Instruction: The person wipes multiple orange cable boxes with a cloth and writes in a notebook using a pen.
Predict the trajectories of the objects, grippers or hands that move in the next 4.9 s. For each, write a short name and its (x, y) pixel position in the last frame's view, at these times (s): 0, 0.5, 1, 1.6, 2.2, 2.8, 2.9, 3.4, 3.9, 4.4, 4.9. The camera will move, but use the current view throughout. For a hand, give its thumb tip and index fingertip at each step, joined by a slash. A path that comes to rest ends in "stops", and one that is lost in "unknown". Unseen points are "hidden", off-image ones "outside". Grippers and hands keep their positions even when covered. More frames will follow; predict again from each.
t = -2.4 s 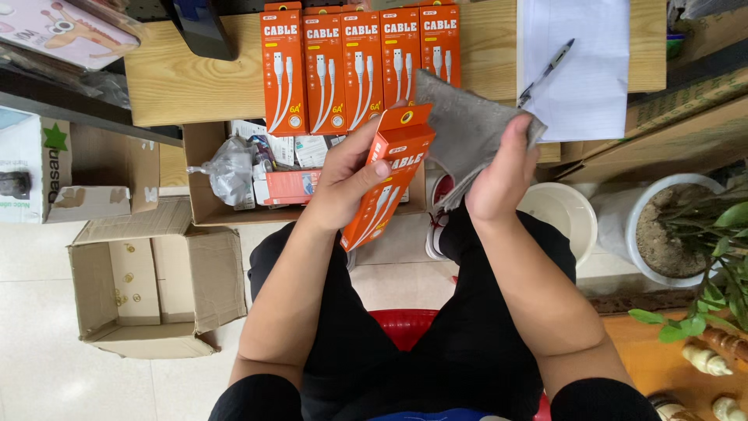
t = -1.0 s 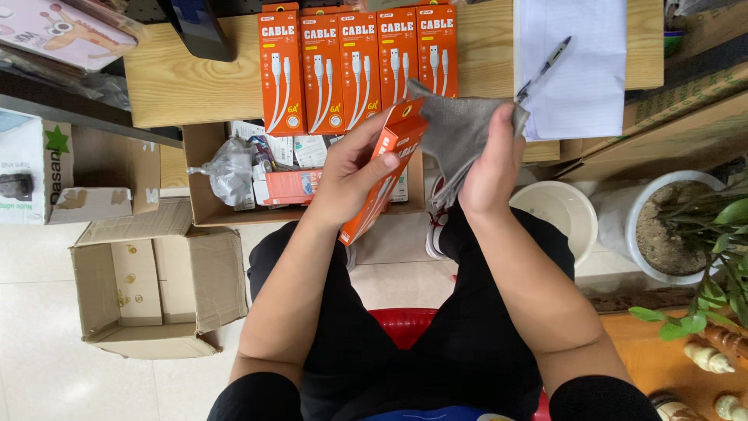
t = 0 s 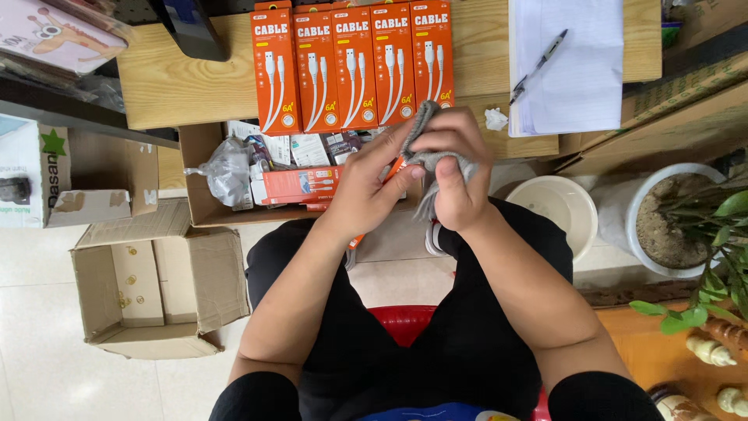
orange cable box: (392, 173) (394, 168) (380, 174) (308, 134) (245, 118) (275, 136) (264, 138) (287, 147) (230, 131) (288, 130) (320, 95)
grey cloth: (435, 157) (436, 138) (413, 136) (325, 191) (375, 186) (383, 180) (376, 193) (395, 170) (366, 191) (389, 167) (405, 165)
left hand: (423, 172)/(421, 120) (414, 173)/(412, 117) (395, 153)/(389, 102) (257, 94)/(300, 77) (195, 143)/(241, 90) (320, 140)/(305, 103) (306, 143)/(293, 105) (325, 155)/(320, 116) (263, 132)/(255, 101) (330, 131)/(322, 94) (340, 115)/(313, 86)
right hand: (449, 166)/(409, 152) (452, 113)/(430, 124) (445, 186)/(406, 121) (332, 277)/(299, 230) (422, 167)/(380, 146) (398, 156)/(381, 132) (393, 168)/(377, 142) (414, 158)/(399, 111) (386, 189)/(377, 160) (415, 116)/(371, 95) (400, 143)/(406, 124)

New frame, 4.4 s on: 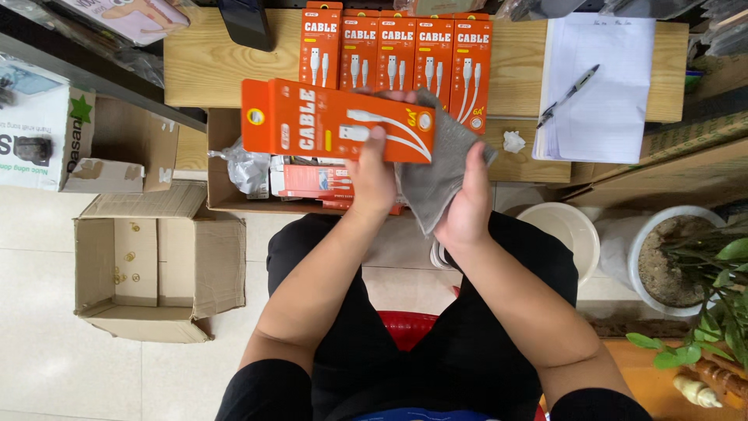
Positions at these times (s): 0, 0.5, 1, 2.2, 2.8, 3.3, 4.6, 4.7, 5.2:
orange cable box: (339, 122) (374, 93) (387, 95) (387, 94) (436, 182) (470, 170) (460, 160) (450, 162) (358, 109)
grey cloth: (438, 167) (447, 169) (393, 161) (416, 150) (456, 116) (521, 104) (490, 117) (475, 123) (380, 161)
left hand: (381, 128)/(376, 92) (389, 115)/(365, 84) (356, 122)/(391, 105) (373, 91)/(383, 76) (440, 149)/(461, 127) (473, 174)/(488, 144) (463, 187)/(466, 119) (455, 172)/(450, 107) (330, 86)/(330, 48)
right hand: (475, 121)/(428, 98) (446, 147)/(453, 130) (361, 245)/(351, 187) (411, 232)/(382, 166) (442, 169)/(464, 108) (549, 107)/(543, 57) (510, 141)/(486, 84) (476, 152)/(462, 93) (374, 229)/(356, 189)

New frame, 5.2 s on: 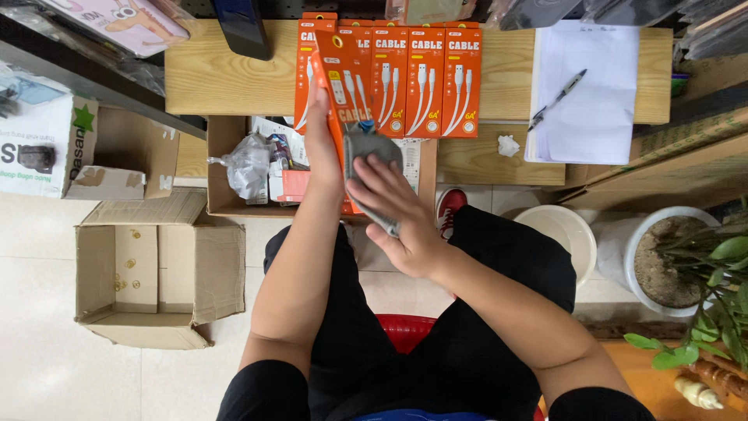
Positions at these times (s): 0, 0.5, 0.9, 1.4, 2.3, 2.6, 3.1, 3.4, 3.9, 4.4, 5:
orange cable box: (352, 115) (402, 146) (414, 183) (331, 112) (318, 114) (337, 121) (424, 156) (407, 140) (364, 111) (434, 162) (329, 100)
grey cloth: (372, 164) (460, 136) (439, 114) (354, 191) (417, 181) (383, 193) (456, 118) (466, 133) (388, 173) (480, 112) (388, 192)
left hand: (324, 93)/(324, 56) (394, 116)/(401, 81) (418, 130)/(443, 103) (299, 88)/(322, 78) (286, 80)/(302, 94) (312, 80)/(316, 91) (425, 139)/(408, 107) (404, 124)/(396, 100) (360, 103)/(334, 64) (440, 150)/(425, 100) (319, 85)/(289, 65)
right hand: (367, 230)/(349, 191) (490, 135)/(467, 95) (427, 181)/(422, 114) (366, 258)/(334, 217) (451, 197)/(443, 171) (395, 219)/(372, 180) (461, 155)/(452, 102) (504, 135)/(477, 91) (398, 219)/(379, 164) (489, 154)/(479, 92) (401, 219)/(380, 176)

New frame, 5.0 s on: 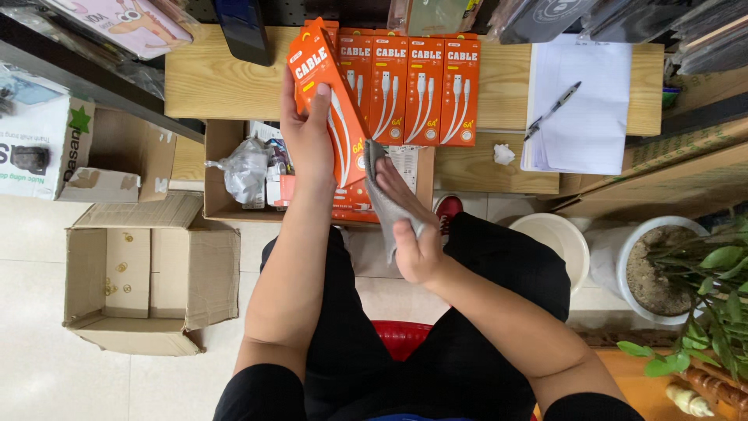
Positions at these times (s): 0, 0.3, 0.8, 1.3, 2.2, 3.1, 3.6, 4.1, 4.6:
orange cable box: (331, 108) (362, 111) (440, 161) (380, 143) (414, 163) (419, 168) (420, 146) (425, 159) (425, 157)
grey cloth: (389, 199) (399, 188) (487, 134) (451, 155) (461, 141) (452, 140) (472, 154) (476, 172) (473, 177)
left hand: (322, 92)/(291, 72) (360, 107)/(321, 70) (442, 166)/(418, 113) (360, 102)/(392, 105) (420, 137)/(402, 92) (427, 150)/(411, 99) (447, 174)/(421, 104) (441, 190)/(433, 123) (439, 179)/(439, 118)
right hand: (401, 226)/(381, 183) (412, 213)/(393, 168) (512, 152)/(491, 108) (468, 168)/(450, 131) (477, 127)/(471, 110) (457, 172)/(450, 124) (506, 131)/(481, 114) (511, 165)/(456, 149) (508, 180)/(455, 152)

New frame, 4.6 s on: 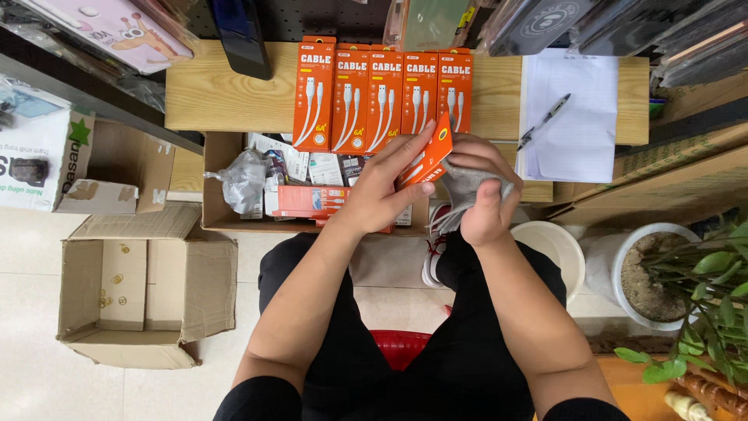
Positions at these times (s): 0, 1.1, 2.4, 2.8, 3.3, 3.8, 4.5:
orange cable box: (420, 167) (423, 177) (389, 183) (422, 179) (425, 182) (412, 182) (325, 139)
grey cloth: (466, 187) (454, 172) (477, 142) (466, 166) (466, 172) (467, 155) (348, 198)
left hand: (434, 188)/(433, 130) (432, 185)/(447, 137) (408, 167)/(416, 119) (436, 190)/(450, 140) (437, 191)/(450, 142) (428, 172)/(432, 122) (286, 109)/(319, 88)
right hand: (500, 189)/(449, 162) (478, 152)/(449, 150) (536, 134)/(518, 143) (500, 166)/(448, 155) (499, 165)/(447, 161) (487, 151)/(458, 144) (358, 257)/(329, 216)

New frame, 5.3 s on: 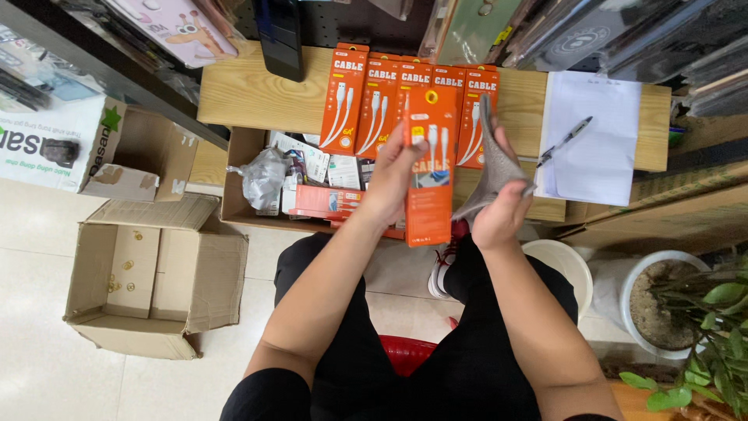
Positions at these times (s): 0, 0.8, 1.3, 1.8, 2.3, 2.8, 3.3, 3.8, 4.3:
orange cable box: (430, 167) (362, 133) (318, 122) (361, 146) (372, 159) (329, 122) (399, 115) (382, 99) (382, 97)
grey cloth: (493, 170) (381, 194) (418, 207) (418, 224) (417, 226) (416, 217) (413, 216) (422, 213) (433, 203)
left hand: (423, 154)/(425, 130) (331, 113)/(369, 102) (275, 118)/(300, 95) (339, 180)/(331, 127) (353, 193)/(341, 142) (325, 100)/(293, 95) (427, 157)/(377, 108) (394, 136)/(373, 109) (398, 128)/(378, 102)
right hand: (523, 194)/(497, 135) (378, 255)/(359, 212) (458, 199)/(436, 181) (451, 204)/(418, 188) (452, 198)/(417, 186) (453, 199)/(437, 199) (419, 177)/(423, 199) (430, 176)/(419, 184) (460, 172)/(468, 205)

